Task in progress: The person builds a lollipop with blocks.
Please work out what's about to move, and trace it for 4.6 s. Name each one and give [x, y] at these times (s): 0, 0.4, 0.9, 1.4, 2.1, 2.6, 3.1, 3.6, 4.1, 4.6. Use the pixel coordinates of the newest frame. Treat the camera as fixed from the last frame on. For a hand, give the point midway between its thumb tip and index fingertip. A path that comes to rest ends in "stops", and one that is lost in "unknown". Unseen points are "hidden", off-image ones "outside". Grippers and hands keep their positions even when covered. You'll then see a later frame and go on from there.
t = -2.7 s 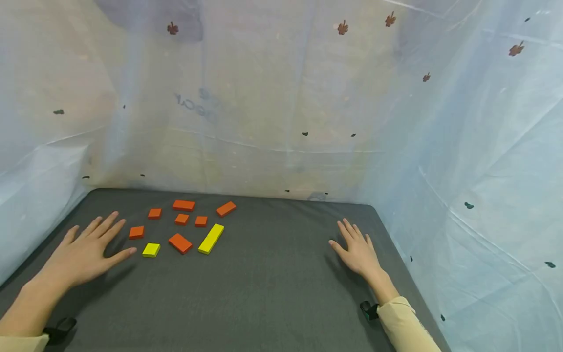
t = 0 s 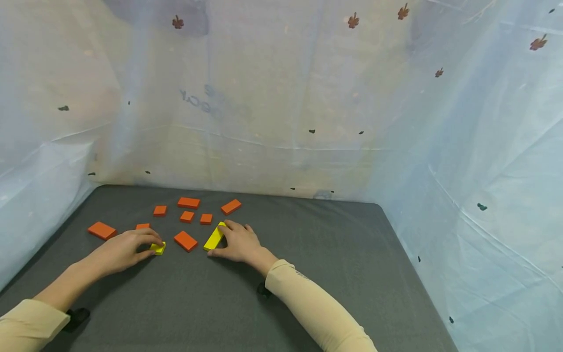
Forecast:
small yellow square block: [158, 248] [158, 248] [159, 247] [184, 230] [236, 230] [252, 252] [257, 261] [257, 262] stops
long yellow block: [215, 237] [215, 236] [219, 237] [236, 242] [257, 271] [258, 291] [256, 298] [256, 297] stops
left hand: [153, 253] [153, 253] [154, 251] [179, 236] [231, 236] [249, 258] [253, 267] [254, 261] [255, 263] [255, 266]
right hand: [208, 241] [209, 240] [213, 240] [230, 246] [250, 277] [251, 297] [250, 304] stops

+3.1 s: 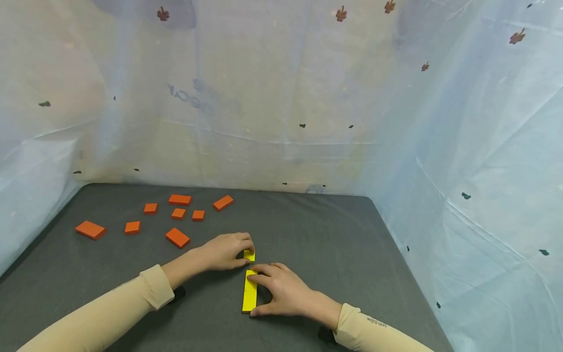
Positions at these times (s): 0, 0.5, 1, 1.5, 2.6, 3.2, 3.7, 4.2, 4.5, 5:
left hand: [247, 261] [248, 256] [248, 257] [249, 261] [249, 261] [213, 234] [177, 234] [173, 241] stops
right hand: [244, 298] [246, 300] [245, 298] [245, 297] [244, 296] [245, 283] stops

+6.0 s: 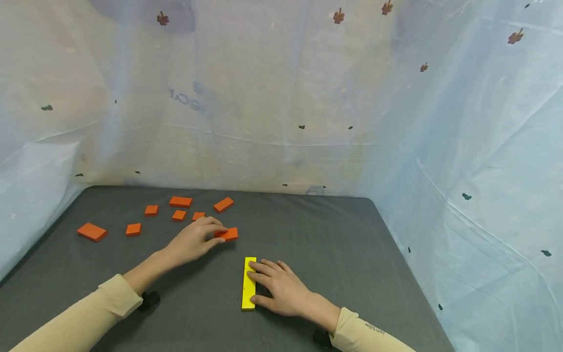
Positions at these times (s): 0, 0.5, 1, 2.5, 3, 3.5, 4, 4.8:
orange rectangular block: [227, 234] [248, 242] [251, 250] stops
left hand: [221, 238] [244, 246] [247, 253] [246, 252] [245, 247] [226, 225] [197, 215] [192, 219]

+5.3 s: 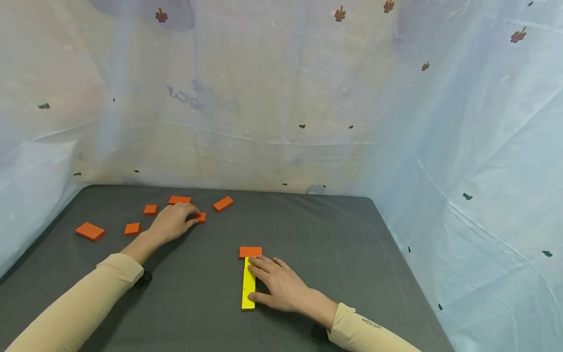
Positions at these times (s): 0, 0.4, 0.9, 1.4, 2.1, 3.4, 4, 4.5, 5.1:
small orange square block: [201, 217] [209, 218] [229, 222] [244, 233] [247, 240] stops
left hand: [195, 220] [202, 220] [223, 225] [238, 236] [242, 241] [244, 242] [218, 214] [185, 209] [175, 215]

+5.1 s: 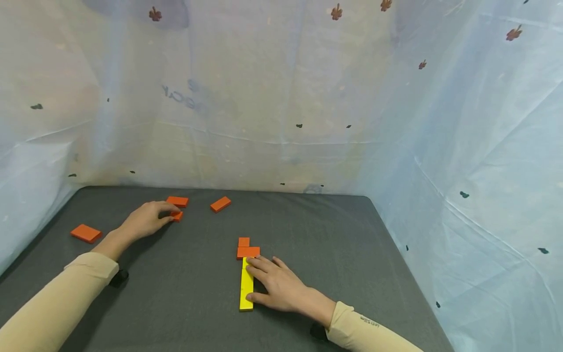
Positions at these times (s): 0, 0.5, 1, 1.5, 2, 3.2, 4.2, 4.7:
small orange square block: [177, 215] [176, 216] [191, 210] [224, 217] [250, 230] [255, 242] stops
left hand: [172, 216] [171, 218] [186, 213] [221, 221] [246, 234] [252, 243] [254, 243] [246, 227]

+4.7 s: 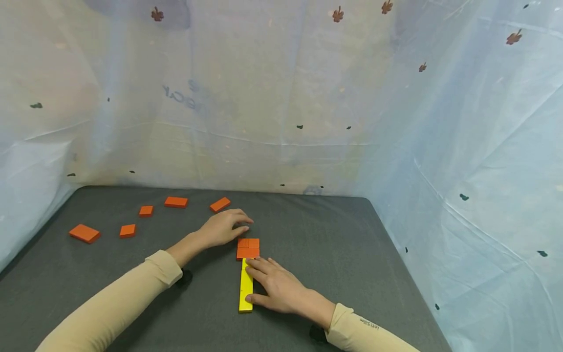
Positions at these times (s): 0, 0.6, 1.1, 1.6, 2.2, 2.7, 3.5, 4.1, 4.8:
orange rectangular block: [220, 204] [220, 204] [221, 206] [220, 211] [226, 226] [230, 235] [231, 239] stops
left hand: [246, 228] [220, 205] [220, 207] [221, 213] [226, 229] [230, 240] stops

